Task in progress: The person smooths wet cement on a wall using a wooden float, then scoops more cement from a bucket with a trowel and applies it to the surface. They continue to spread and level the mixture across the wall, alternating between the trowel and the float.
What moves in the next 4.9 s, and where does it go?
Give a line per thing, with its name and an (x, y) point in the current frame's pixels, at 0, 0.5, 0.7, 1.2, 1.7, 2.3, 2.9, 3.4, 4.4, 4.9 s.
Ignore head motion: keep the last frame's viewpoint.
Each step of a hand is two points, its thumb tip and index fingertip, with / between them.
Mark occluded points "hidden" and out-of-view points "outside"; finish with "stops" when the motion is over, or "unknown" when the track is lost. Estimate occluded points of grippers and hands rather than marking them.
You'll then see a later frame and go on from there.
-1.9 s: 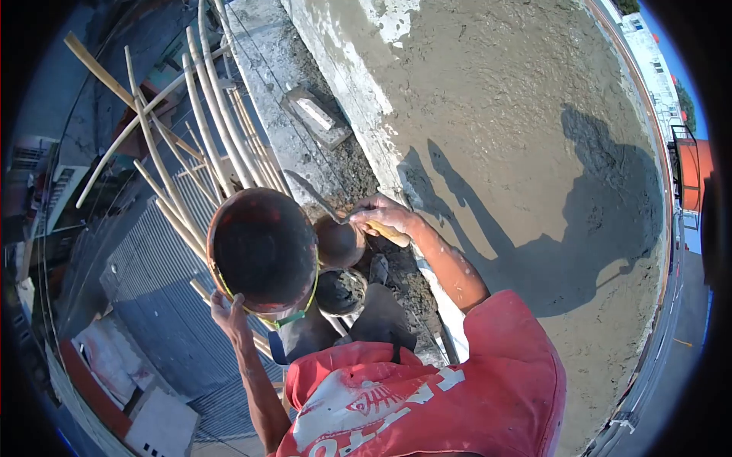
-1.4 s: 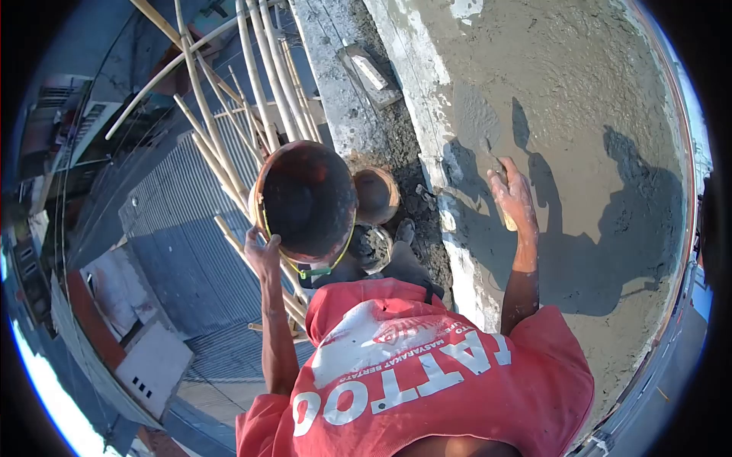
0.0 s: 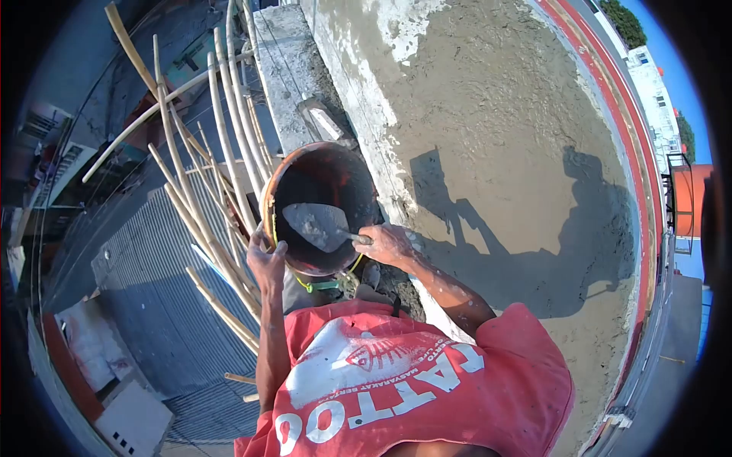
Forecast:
orange bucket with yellow handle: (320, 210) (232, 242) (245, 238) (323, 204) (339, 205) (249, 212) (229, 246) (304, 226) (378, 223) (336, 225)
pointed steel trowel with wooden handle: (328, 230) (442, 86) (479, 131) (332, 222) (314, 212) (289, 198) (439, 135) (321, 254) (384, 226) (368, 226)
left hand: (280, 245)/(267, 228) (212, 276)/(198, 263) (222, 271)/(209, 259) (286, 231)/(278, 215) (315, 239)/(308, 229) (223, 253)/(210, 240) (212, 278)/(200, 272) (285, 254)/(275, 245) (354, 249)/(343, 240) (317, 248)/(304, 238)
right hand: (356, 246)/(364, 241) (439, 98)/(444, 108) (478, 150)/(484, 153) (356, 235)/(352, 226) (342, 256)/(343, 243) (330, 211)/(340, 213) (442, 161)/(448, 163) (341, 252)/(338, 239) (397, 253)/(402, 242) (386, 246)/(394, 243)

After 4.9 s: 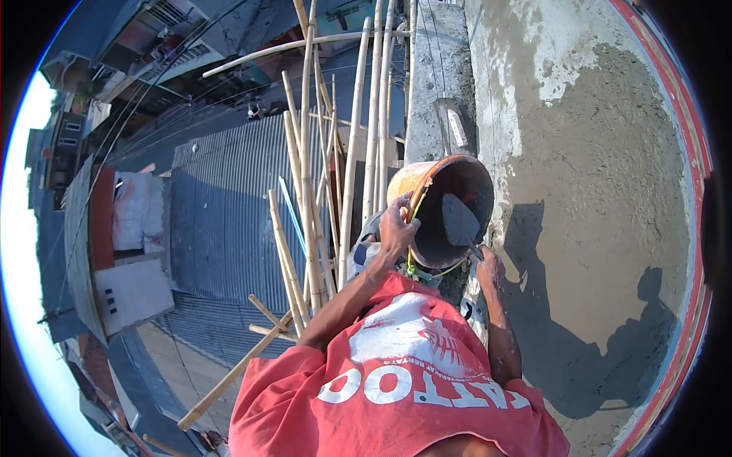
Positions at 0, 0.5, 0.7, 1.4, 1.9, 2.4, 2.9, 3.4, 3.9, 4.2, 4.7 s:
orange bucket with yellow handle: (441, 210) (419, 194) (396, 184) (434, 205) (456, 214) (472, 213) (395, 187) (349, 196) (465, 216) (476, 224) (482, 241)
pointed steel trowel with wooden handle: (464, 227) (414, 233) (441, 236) (446, 210) (441, 214) (435, 219) (429, 224) (599, 199) (461, 217) (474, 221) (469, 227)
left hand: (415, 221)/(408, 207) (382, 209)/(377, 195) (363, 198)/(356, 186) (398, 215)/(394, 196) (440, 236)/(439, 221) (448, 240)/(450, 215) (361, 206)/(354, 192) (320, 215)/(313, 202) (427, 221)/(426, 198) (437, 228)/(437, 207) (464, 261)/(470, 251)
right hand: (471, 253)/(477, 254) (453, 255)/(458, 255) (480, 242)/(479, 250) (468, 240)/(473, 229) (482, 237)/(488, 221) (459, 255)/(462, 253) (466, 248)/(470, 248) (589, 203)/(589, 212) (467, 241)/(472, 232) (486, 253)/(492, 246) (461, 271)/(466, 266)

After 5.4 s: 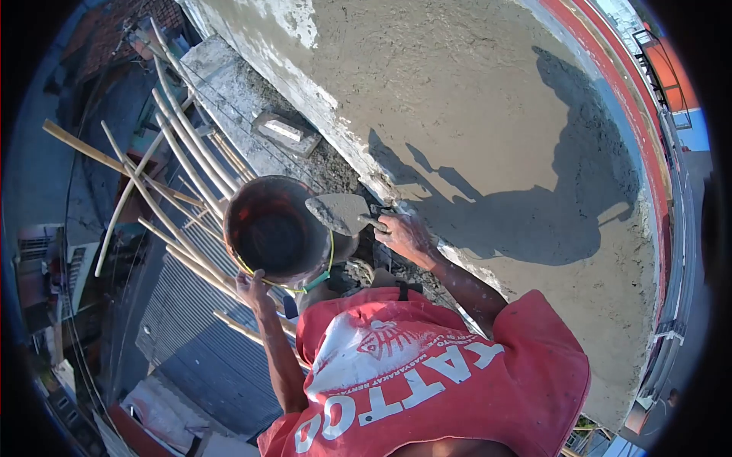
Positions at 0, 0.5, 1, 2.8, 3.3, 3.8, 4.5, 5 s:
orange bucket with yellow handle: (278, 231) (237, 287) (289, 226) (257, 220) stops
pointed steel trowel with wooden handle: (349, 215) (409, 128) (297, 243) (267, 217) stops
rectangular wooden float: (285, 133) (285, 133) (285, 133) (285, 133) (296, 149) (291, 143) (307, 160) (363, 191)
left hand: (261, 271)/(248, 265) (233, 325)/(220, 322) (273, 261)/(264, 258) (322, 253)/(319, 243) (321, 310)/(322, 314) (314, 281)/(312, 280) (338, 222)/(351, 219) (348, 195)/(354, 193)
right hand: (375, 236)/(381, 227) (422, 147)/(428, 151) (305, 247)/(308, 236) (334, 179)/(335, 181) (307, 161)/(307, 154) (303, 144)/(306, 141) (361, 142)/(370, 150) (474, 207)/(476, 207)

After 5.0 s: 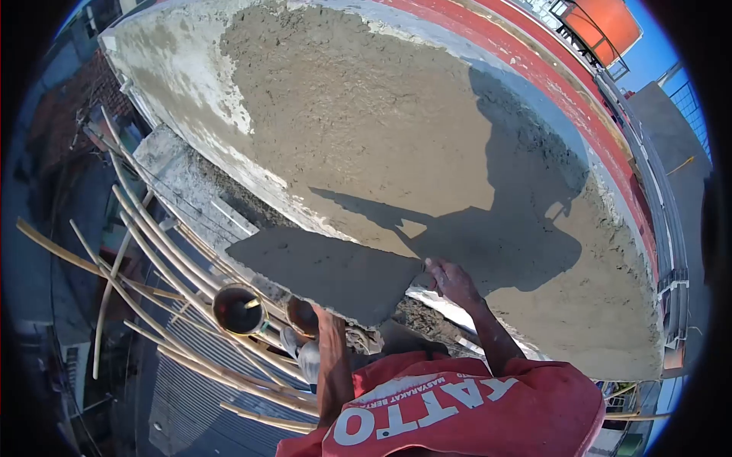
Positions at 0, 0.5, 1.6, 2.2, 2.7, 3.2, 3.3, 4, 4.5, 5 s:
rectangular wooden float: (326, 274) (499, 133) (394, 53) (345, 124) (314, 156) (394, 206) (345, 215) (343, 214) (299, 194) (272, 173)
left hand: (315, 278)/(320, 274) (454, 202)/(423, 179) (446, 152)/(415, 120) (407, 177)/(382, 169) (350, 194)/(332, 196) (441, 240)/(420, 241) (388, 234)/(380, 240) (383, 237)/(373, 241) (316, 205)/(313, 210) (273, 175)/(277, 188)
right hand: (435, 262)/(438, 259) (626, 176)/(633, 164) (612, 168)/(611, 173) (612, 161)/(609, 166) (623, 165)/(615, 169) unknown

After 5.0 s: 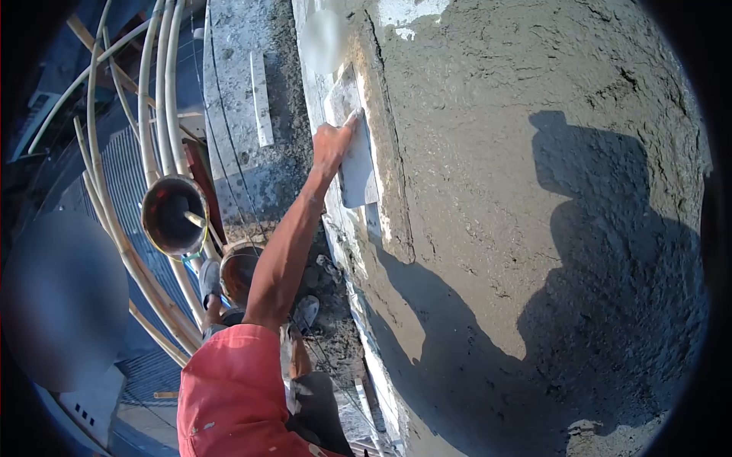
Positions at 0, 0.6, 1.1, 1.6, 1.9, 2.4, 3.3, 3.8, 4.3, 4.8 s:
rectangular wooden float: (364, 137) (409, 265) (387, 135) (415, 160) (410, 34) (515, 275) (550, 327) (611, 24) (540, 446) (595, 129)
left hand: (356, 119)/(341, 136) (408, 264)/(383, 255) (379, 113)/(357, 118) (409, 156)/(377, 155) outside/(383, 14) (498, 327)/(449, 290) (530, 364)/(485, 327) (610, 2)/outside outside/(495, 448) (577, 135)/(547, 78)

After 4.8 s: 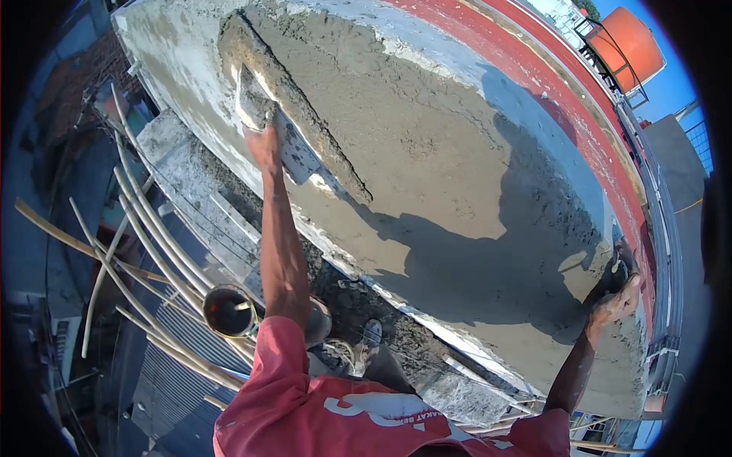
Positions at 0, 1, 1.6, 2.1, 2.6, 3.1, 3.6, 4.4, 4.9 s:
rectangular wooden float: (286, 114) (377, 183) (402, 182) (304, 134) (346, 143) (353, 204) (316, 118) (301, 149) (339, 181)
left hand: (274, 129)/(263, 125) (377, 204)/(348, 195) (402, 225)/(378, 218) (298, 152)/(281, 148) (350, 178)/(321, 174) (337, 213)/(322, 211) (320, 143)/(294, 139) (299, 163)/(282, 162) (340, 201)/(323, 205)
right hand: (638, 277)/(624, 251) (641, 279)/(627, 250) (637, 281)/(626, 254) (638, 286)/(629, 253) (632, 277)/(625, 248) (633, 277)/(626, 250) (631, 275)/(622, 252) (631, 279)/(624, 251) (625, 285)/(627, 246)

